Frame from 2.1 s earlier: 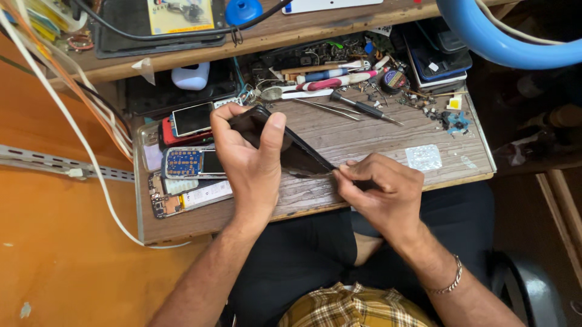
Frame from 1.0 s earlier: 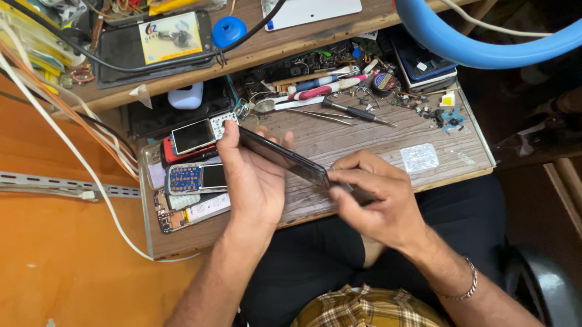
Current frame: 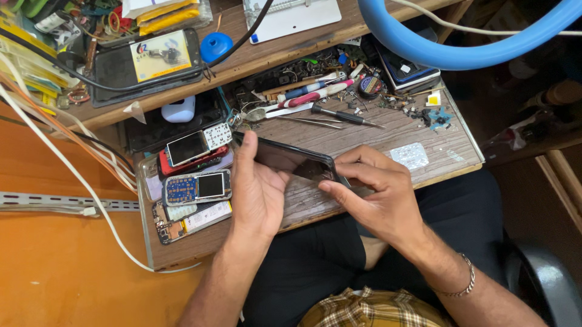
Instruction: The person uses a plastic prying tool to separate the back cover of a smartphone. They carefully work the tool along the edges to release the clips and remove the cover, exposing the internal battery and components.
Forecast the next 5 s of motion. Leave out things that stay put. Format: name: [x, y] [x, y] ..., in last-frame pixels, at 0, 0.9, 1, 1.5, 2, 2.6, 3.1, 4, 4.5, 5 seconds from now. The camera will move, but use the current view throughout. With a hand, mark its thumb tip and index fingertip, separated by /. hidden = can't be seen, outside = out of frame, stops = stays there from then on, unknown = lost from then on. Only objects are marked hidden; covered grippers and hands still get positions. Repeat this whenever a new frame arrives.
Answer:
black smartphone: [286, 158] [284, 177] [283, 177] [279, 177] stops
small flat prying tool: hidden [318, 171] [314, 171] [306, 170] hidden hidden [320, 164] [313, 166] stops
left hand: [248, 137]/[261, 128] [310, 174]/[259, 163] [312, 173]/[260, 161] [308, 177]/[253, 161] [306, 176]/[255, 167] [305, 173]/[252, 164] [308, 175]/[253, 164] [305, 175]/[249, 162] [306, 175]/[248, 163] [303, 176]/[252, 168]
right hand: [325, 189]/[330, 171] [324, 176]/[325, 162] [321, 173]/[318, 160] [312, 173]/[304, 164] [303, 180]/[290, 174] [309, 174]/[308, 170] [329, 168]/[330, 158] [319, 168]/[319, 158] [319, 170]/[320, 159] [318, 172]/[319, 164]

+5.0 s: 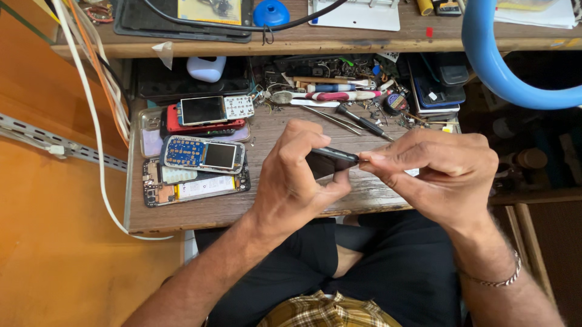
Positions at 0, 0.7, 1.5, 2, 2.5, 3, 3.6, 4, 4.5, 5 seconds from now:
black smartphone: [329, 161] [328, 160] [331, 166] [328, 166] [348, 160] [358, 112] [311, 154] [314, 136] [300, 131] [306, 132]
left hand: [344, 165]/[321, 140] [349, 166]/[318, 146] [342, 169]/[319, 148] [344, 175]/[314, 135] [349, 185]/[350, 128] [341, 137]/[281, 84] [306, 136]/[289, 119] [309, 118]/[285, 99] [306, 127]/[269, 96] [315, 129]/[272, 93]
right hand: [372, 163]/[378, 155] [354, 165]/[358, 168] [370, 168]/[375, 157] [358, 157]/[358, 143] [368, 165]/[364, 145] [413, 138]/[409, 126] [347, 188]/[346, 149] [345, 178]/[344, 132] [350, 170]/[346, 148] [359, 171]/[352, 153]

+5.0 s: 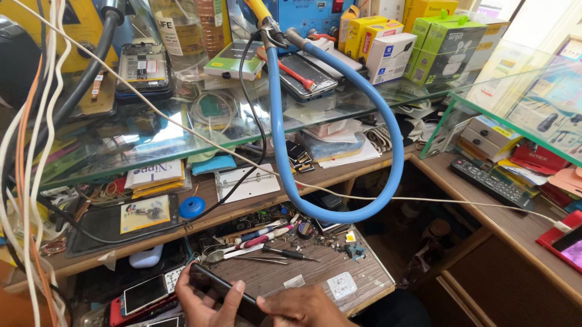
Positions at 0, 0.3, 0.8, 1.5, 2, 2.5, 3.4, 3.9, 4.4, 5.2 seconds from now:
black smartphone: [226, 293] [229, 293] [223, 282] [223, 304] [225, 305] [207, 306] [216, 309] [219, 309] [217, 312] [213, 312]
small flat prying tool: [294, 282] [294, 282] [294, 282] [294, 282] [294, 282] [292, 288] [290, 299] [277, 297] [266, 303] [279, 302]
left hand: [238, 284]/[194, 265] [244, 287]/[194, 263] [244, 284]/[191, 254] [252, 311]/[197, 281] [253, 313]/[200, 282] [227, 304]/[181, 280] [205, 298]/[195, 284] [203, 298]/[193, 288] [203, 301]/[192, 293] [225, 304]/[178, 302]
right hand: [275, 315]/[263, 302] [277, 316]/[268, 308] [272, 313]/[266, 296] outside/[261, 322] outside/[263, 326] [270, 321]/[260, 293] [285, 306]/[282, 290] [266, 313]/[269, 301] [254, 314]/[257, 306] [271, 311]/[276, 306]

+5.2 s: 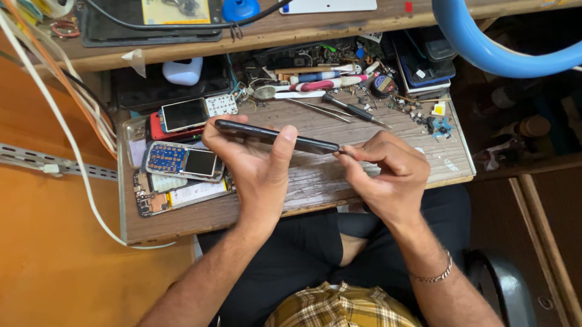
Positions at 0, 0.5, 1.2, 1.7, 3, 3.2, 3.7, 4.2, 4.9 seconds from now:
small flat prying tool: [341, 151] [340, 154] [337, 156] [335, 155] [336, 152] [340, 147] [324, 148] [323, 149] [321, 144]
left hand: [291, 134]/[232, 117] [299, 137]/[239, 115] [298, 137]/[237, 113] [298, 135]/[232, 114] [306, 136]/[242, 115] [303, 134]/[238, 107] [290, 127]/[240, 106] stops
right hand: [344, 156]/[353, 153] [344, 160]/[346, 150] [341, 162]/[343, 151] [342, 162]/[340, 151] [342, 160]/[344, 152] [344, 152]/[345, 142] [331, 155]/[326, 139] [330, 157]/[325, 142] [325, 155]/[322, 138]

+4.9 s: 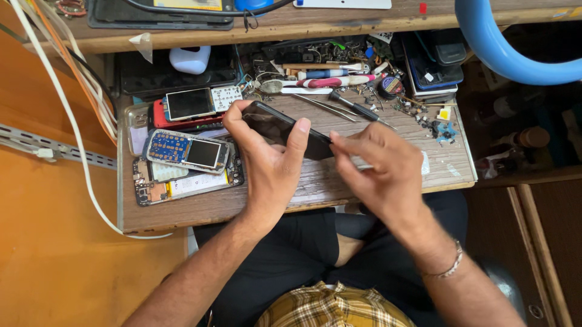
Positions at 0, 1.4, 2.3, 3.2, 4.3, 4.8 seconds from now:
black smartphone: [284, 130] [286, 128] [293, 124] [308, 128] [321, 126] [326, 129]
small flat prying tool: [332, 141] [365, 137] stops
left hand: [303, 125]/[252, 102] [304, 128]/[260, 87] [325, 167]/[256, 75] [330, 171]/[277, 73] [323, 176]/[291, 77] [327, 181]/[299, 78]
right hand: [335, 152]/[334, 135] [341, 175]/[331, 152] [331, 177]/[326, 151] [333, 160]/[318, 135] [351, 121]/[334, 88] [355, 110]/[340, 92]

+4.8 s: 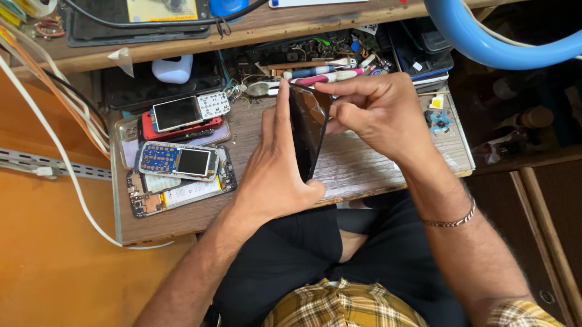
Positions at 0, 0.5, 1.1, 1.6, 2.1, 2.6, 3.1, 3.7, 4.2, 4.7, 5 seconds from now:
black smartphone: [309, 127] [307, 131] [293, 114] [326, 101] [329, 98] [319, 108] [306, 111] [301, 122] [299, 131] [291, 138] [290, 139]
left hand: [315, 180]/[276, 78] [314, 182]/[274, 83] [310, 164]/[251, 79] [319, 167]/[279, 80] [322, 163]/[290, 82] [302, 162]/[289, 84] [303, 161]/[284, 99] [292, 152]/[286, 98] [302, 141]/[281, 88] [280, 135]/[269, 78] [279, 135]/[268, 78]
right hand: [338, 106]/[322, 88] [334, 98]/[318, 89] [293, 156]/[304, 93] [319, 132]/[313, 91] [321, 142]/[313, 91] [316, 149]/[310, 94] [313, 159]/[297, 107] [315, 159]/[294, 115] [310, 170]/[288, 113] [310, 183]/[286, 109] [311, 182]/[280, 111]

